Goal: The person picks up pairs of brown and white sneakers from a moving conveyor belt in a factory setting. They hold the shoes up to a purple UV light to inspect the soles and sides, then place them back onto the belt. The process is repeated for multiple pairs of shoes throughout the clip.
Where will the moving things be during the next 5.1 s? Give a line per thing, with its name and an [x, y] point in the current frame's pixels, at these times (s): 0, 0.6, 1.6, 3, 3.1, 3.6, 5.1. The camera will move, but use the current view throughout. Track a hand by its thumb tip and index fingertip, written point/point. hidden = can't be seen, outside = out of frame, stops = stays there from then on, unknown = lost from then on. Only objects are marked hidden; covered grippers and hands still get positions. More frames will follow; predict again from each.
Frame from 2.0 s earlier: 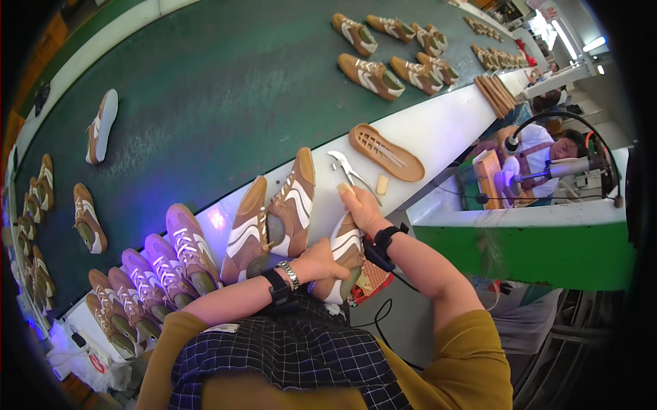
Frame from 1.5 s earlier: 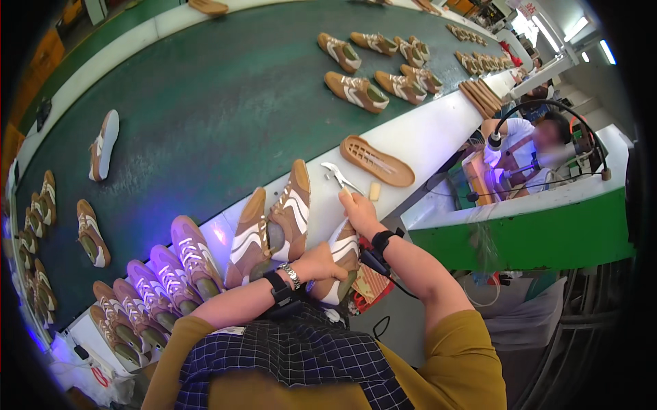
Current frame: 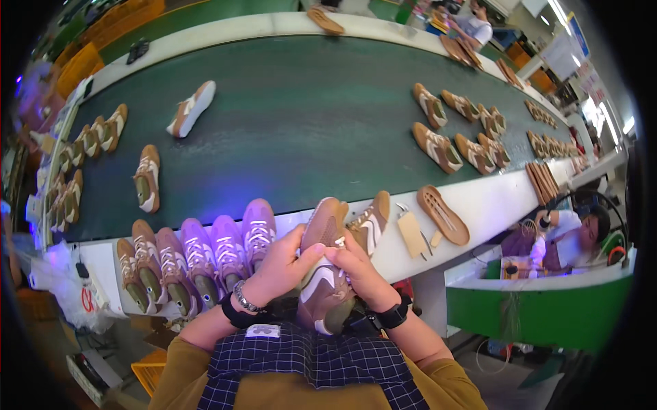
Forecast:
brown and white sneaker: [326, 266] [341, 274] [341, 280] [357, 282] [362, 283] [373, 274] [343, 228]
brown and white sneaker: [342, 210] [342, 210] [342, 210] [342, 210] [342, 210] [318, 245] [245, 233]
left hand: [321, 249]/[318, 237] [340, 261]/[333, 241] [336, 259]/[332, 239] [341, 282]/[346, 257] [345, 285]/[350, 259] [323, 248]/[313, 230] [228, 232]/[242, 208]
right hand: [331, 250]/[325, 229] [345, 278]/[341, 234] unknown

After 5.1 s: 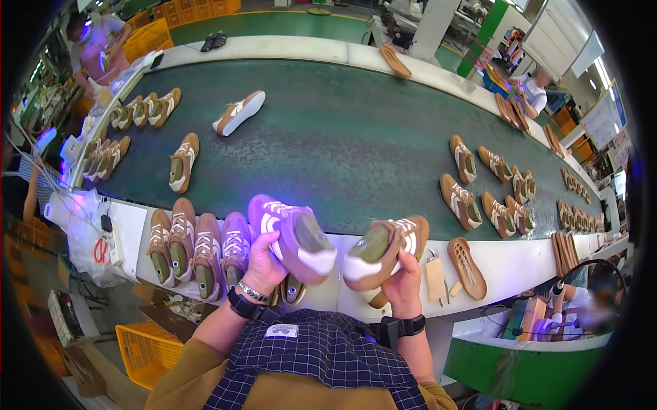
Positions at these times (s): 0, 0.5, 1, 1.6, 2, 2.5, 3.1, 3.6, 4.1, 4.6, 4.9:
brown and white sneaker: [385, 251] [376, 248] [372, 247] [375, 252] [382, 251] [362, 261] [317, 111] [292, 113] stops
brown and white sneaker: [292, 238] [282, 232] [283, 233] [282, 234] [279, 233] [248, 155] [236, 148] stops
brown and white sneaker: [376, 297] [376, 297] [376, 297] [376, 297] [376, 297] [376, 297] [376, 297] [396, 275] [391, 269] [395, 273] [408, 275]
left hand: [276, 233]/[292, 216] [270, 229]/[279, 217] [273, 229]/[281, 219] [273, 231]/[282, 222] [272, 232]/[277, 219] [234, 157]/[247, 153] [246, 226]/[251, 221] [253, 257]/[257, 251] [262, 257]/[265, 250] stops
right hand: [402, 250]/[391, 232] [394, 250]/[386, 240] [391, 249]/[383, 241] [391, 253]/[383, 242] [390, 253]/[387, 239] [376, 256]/[363, 244] [331, 120]/[320, 124] [422, 260]/[427, 257] [394, 269]/[401, 273] [398, 276]/[401, 279] [428, 263]/[434, 266]

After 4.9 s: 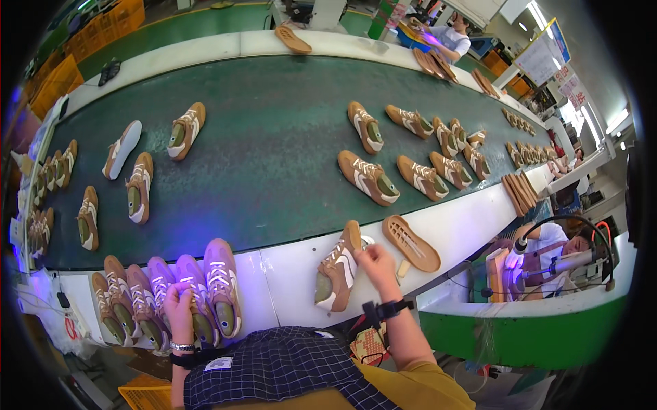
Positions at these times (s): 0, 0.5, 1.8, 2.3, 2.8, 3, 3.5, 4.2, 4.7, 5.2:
brown and white sneaker: [339, 266] [339, 266] [348, 266] [345, 266] [302, 251] [299, 252] [302, 253] [310, 251] [311, 252] [296, 252]
brown and white sneaker: [369, 177] [362, 178] [195, 287] [202, 268] [191, 269] [193, 270] [200, 269] [197, 269] [200, 269] [218, 261]
left hand: [188, 290]/[189, 287] [188, 283]/[189, 276] [173, 300]/[192, 279] [187, 276]/[203, 259] [187, 275]/[189, 257] [190, 275]/[192, 257] [198, 272]/[203, 257] [198, 273]/[201, 260] [202, 274]/[202, 260] [201, 278]/[221, 253]
right hand: [357, 250]/[367, 250] [368, 191]/[378, 175] [346, 274]/[360, 259] [356, 269]/[344, 254] [308, 257]/[301, 240] [302, 257]/[295, 242] [302, 259]/[295, 246] [302, 261]/[297, 245] [302, 263]/[299, 246] [321, 267]/[292, 245]

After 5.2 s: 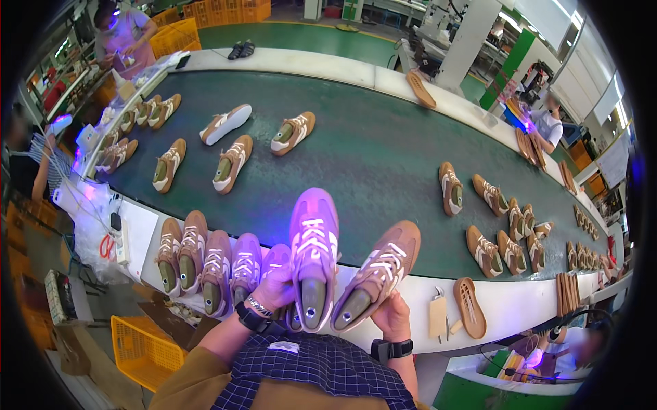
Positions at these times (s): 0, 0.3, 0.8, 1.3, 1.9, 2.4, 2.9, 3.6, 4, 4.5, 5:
brown and white sneaker: [378, 275] [368, 283] [366, 289] [367, 279] [343, 163] [336, 138] stops
brown and white sneaker: [313, 258] [317, 269] [329, 268] [271, 191] [253, 184] stops
brown and white sneaker: [294, 316] [294, 316] [294, 316] [294, 316] [294, 316] [342, 280] [358, 283] [360, 290] [370, 294] [351, 297] [361, 272]
brown and white sneaker: [451, 188] [451, 188] [451, 188] [451, 188] [451, 188] [451, 188] [446, 185] [426, 248] [406, 291] [398, 289] [402, 267]
left hand: [295, 266]/[318, 253] [295, 272]/[309, 268] [305, 269]/[313, 250] [253, 184]/[268, 189] [281, 249]/[282, 240] [315, 301]/[302, 276] [339, 327]/[320, 291] [332, 317]/[331, 288] [332, 321]/[338, 281] [309, 321]/[317, 269] [364, 311]/[320, 249]
right hand: [395, 293]/[375, 268] [390, 285]/[366, 277] [386, 279]/[358, 273] [390, 272]/[356, 274] [371, 163]/[350, 162] [412, 207]/[418, 204] [440, 198]/[450, 194] [428, 271]/[423, 256] [406, 328]/[399, 290] [405, 331]/[399, 285] [382, 316]/[410, 271]

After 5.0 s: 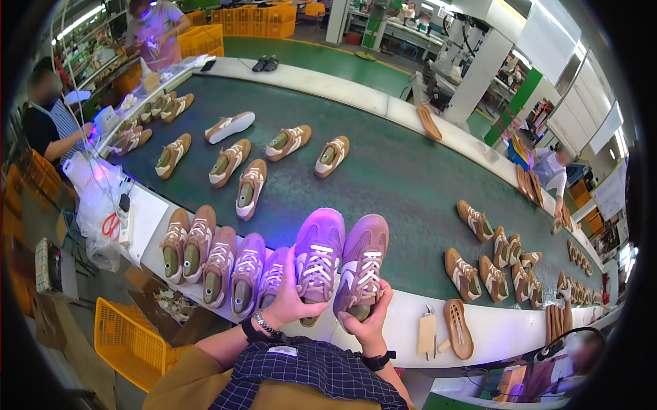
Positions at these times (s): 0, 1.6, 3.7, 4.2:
brown and white sneaker: [318, 261] [294, 258] [281, 185] [281, 185]
brown and white sneaker: [362, 269] [388, 281] [364, 314] [359, 166]
left hand: [327, 307]/[295, 246] [289, 256]/[292, 241] [272, 237]/[273, 230] [287, 267]/[292, 260]
right hand: [343, 315]/[375, 278] [401, 285]/[403, 269] [380, 309]/[364, 302] [378, 197]/[367, 199]

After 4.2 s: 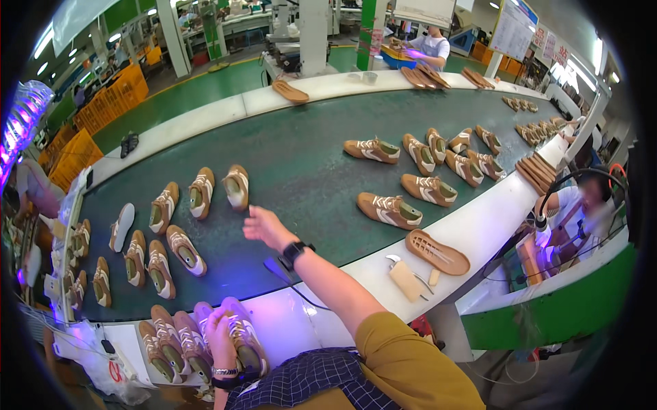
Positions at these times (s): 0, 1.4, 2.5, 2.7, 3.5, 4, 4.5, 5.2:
brown and white sneaker: [390, 210] [292, 280] [293, 295] [284, 306] [264, 309] [280, 306] [286, 313] [305, 300]
brown and white sneaker: [372, 151] [372, 151] [342, 234] [346, 241] [296, 290] [319, 295] [329, 302] [358, 294]
left hand: [225, 319]/[225, 310] [280, 287]/[296, 280] [279, 300]/[293, 290] [270, 320]/[287, 302] [268, 328]/[269, 313] [273, 323]/[283, 311] [269, 329]/[287, 308] [293, 308]/[298, 301]
right hand: [253, 208]/[251, 213] [354, 206]/[353, 195] [363, 247]/[348, 240] [378, 272]/[334, 250] [313, 332]/[315, 269] [336, 286]/[314, 287] [344, 294]/[318, 289] [373, 289]/[352, 281]

